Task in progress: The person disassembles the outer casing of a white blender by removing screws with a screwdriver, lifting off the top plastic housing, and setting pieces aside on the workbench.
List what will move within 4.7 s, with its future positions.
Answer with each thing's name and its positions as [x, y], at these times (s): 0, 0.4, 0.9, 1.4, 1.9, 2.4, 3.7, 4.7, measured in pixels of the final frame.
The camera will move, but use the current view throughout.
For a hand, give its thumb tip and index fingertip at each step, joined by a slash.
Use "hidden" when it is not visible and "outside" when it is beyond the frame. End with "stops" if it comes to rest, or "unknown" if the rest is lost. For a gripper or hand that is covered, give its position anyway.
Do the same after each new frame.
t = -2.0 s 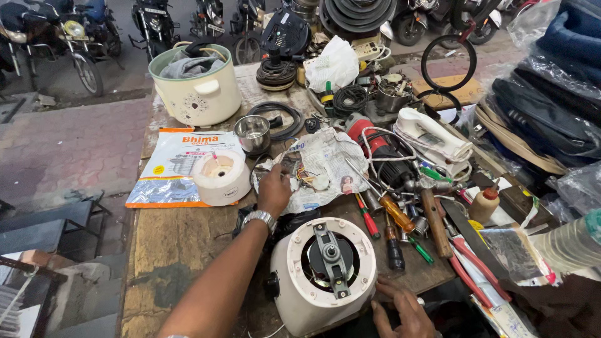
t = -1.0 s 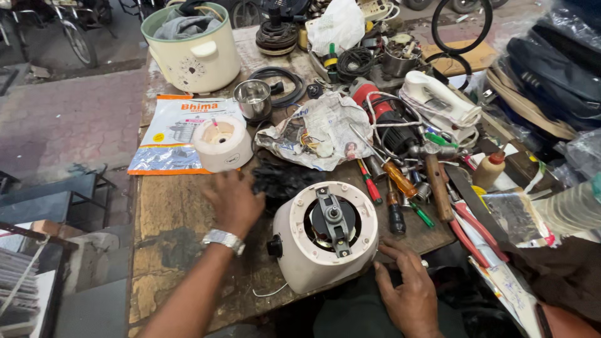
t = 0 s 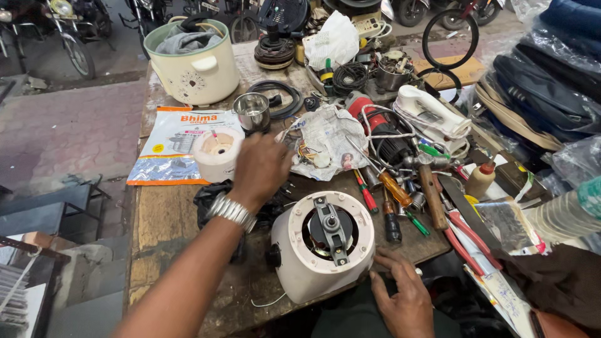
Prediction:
left hand: [293, 155]/[282, 158] [306, 167]/[300, 163] [308, 160]/[302, 147] [305, 154]/[305, 150] [306, 170]/[300, 175] [324, 187]/[324, 194] [310, 196]/[312, 191] [316, 202]/[316, 193]
right hand: [372, 275]/[378, 256] [374, 273]/[381, 254] [378, 271]/[381, 255] [379, 275]/[383, 261] [393, 257]/[397, 243] [336, 198]/[328, 187] [328, 201]/[323, 194] [387, 198]/[397, 176]

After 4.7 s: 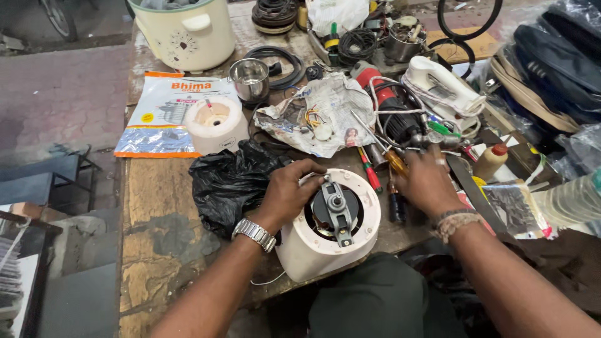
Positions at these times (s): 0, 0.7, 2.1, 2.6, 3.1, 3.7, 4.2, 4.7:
orange-handled screwdriver: [392, 158] [491, 64] [353, 110] [345, 104] [350, 110] [335, 117] [342, 117] [347, 111]
right hand: [394, 178]/[407, 156] [512, 65]/[543, 30] [341, 124]/[340, 68] [337, 123]/[313, 69] [327, 130]/[326, 66] [319, 138]/[318, 79] [335, 136]/[310, 86] [333, 130]/[314, 80]

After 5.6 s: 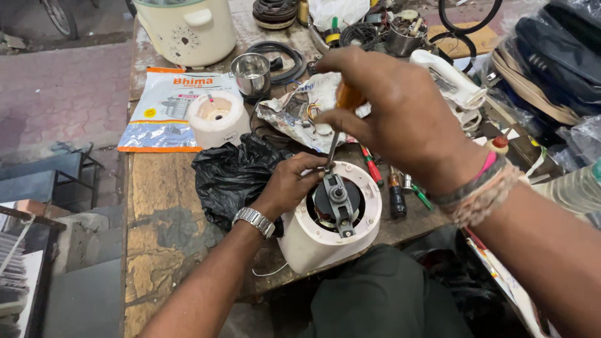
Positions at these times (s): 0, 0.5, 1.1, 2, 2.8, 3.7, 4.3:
orange-handled screwdriver: [347, 101] [340, 100] [339, 97] [345, 101] [335, 97] [327, 97] [336, 94]
right hand: [320, 116]/[317, 66] [327, 111]/[326, 59] [333, 118]/[308, 70] [342, 121]/[315, 73] [320, 108]/[305, 44] [320, 110]/[311, 49] [324, 109]/[317, 44]

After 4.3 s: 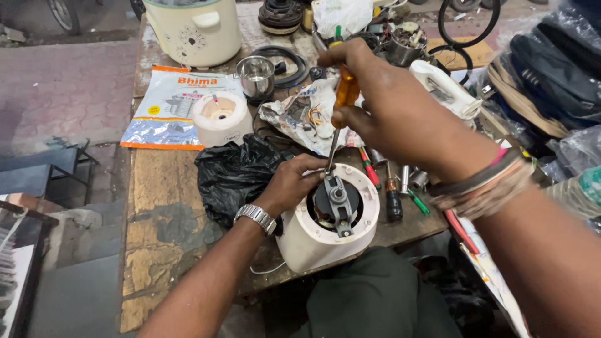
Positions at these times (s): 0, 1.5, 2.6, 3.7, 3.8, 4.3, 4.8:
right hand: [332, 112]/[328, 52] [327, 114]/[330, 56] [329, 106]/[331, 53] [336, 99]/[348, 43] [337, 95]/[357, 36] [340, 114]/[325, 72] [336, 104]/[342, 54]

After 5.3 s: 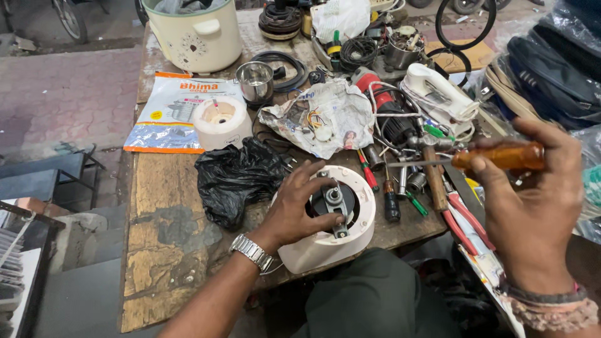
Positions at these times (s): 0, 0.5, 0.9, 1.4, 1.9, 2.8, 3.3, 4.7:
orange-handled screwdriver: [479, 159] [473, 164] [461, 168] [434, 178] [396, 182] [386, 192] stops
white plastic blender top housing: [222, 123] [222, 123] [222, 123] [222, 123] [222, 123] [226, 114] [238, 80] [338, 188]
left hand: [341, 222]/[333, 181] [342, 222]/[332, 180] [341, 220]/[335, 182] [341, 222]/[319, 174] [339, 221]/[322, 180] [239, 127]/[219, 103] [241, 98]/[218, 84] [305, 192]/[314, 147]
right hand: [478, 157]/[517, 124] [468, 165]/[506, 135] [454, 169]/[482, 142] [428, 194]/[447, 177] [390, 216]/[392, 197] [359, 255]/[371, 234] [395, 244]/[411, 226] [368, 224]/[364, 187]

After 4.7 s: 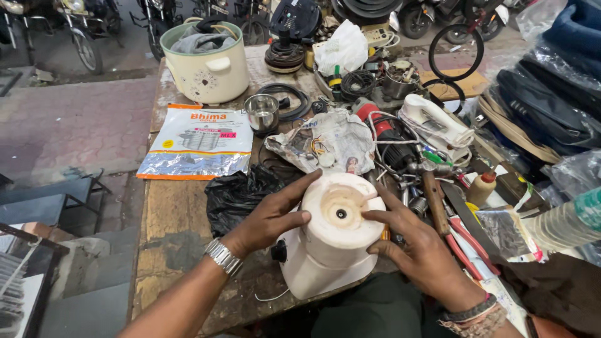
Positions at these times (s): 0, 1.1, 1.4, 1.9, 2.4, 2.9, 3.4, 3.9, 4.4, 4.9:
white plastic blender top housing: [342, 218] [339, 222] [339, 222] [339, 224] [325, 221] [326, 215] [334, 221] [335, 219] [335, 212] [377, 174]
left hand: [309, 219]/[317, 175] [323, 191]/[330, 182] [326, 185]/[331, 184] [328, 190]/[331, 187] [321, 188]/[327, 171] [322, 191]/[332, 176] [323, 188]/[322, 173] [317, 264]/[301, 182] [319, 252]/[306, 173] [330, 181]/[303, 132]
right hand: [370, 250]/[365, 215] [364, 251]/[360, 189] [370, 247]/[356, 187] [351, 257]/[359, 187] [312, 236]/[327, 167] [307, 231]/[328, 170] [340, 205]/[344, 162] [371, 257]/[378, 197] [360, 247]/[373, 185] [402, 193]/[399, 176]

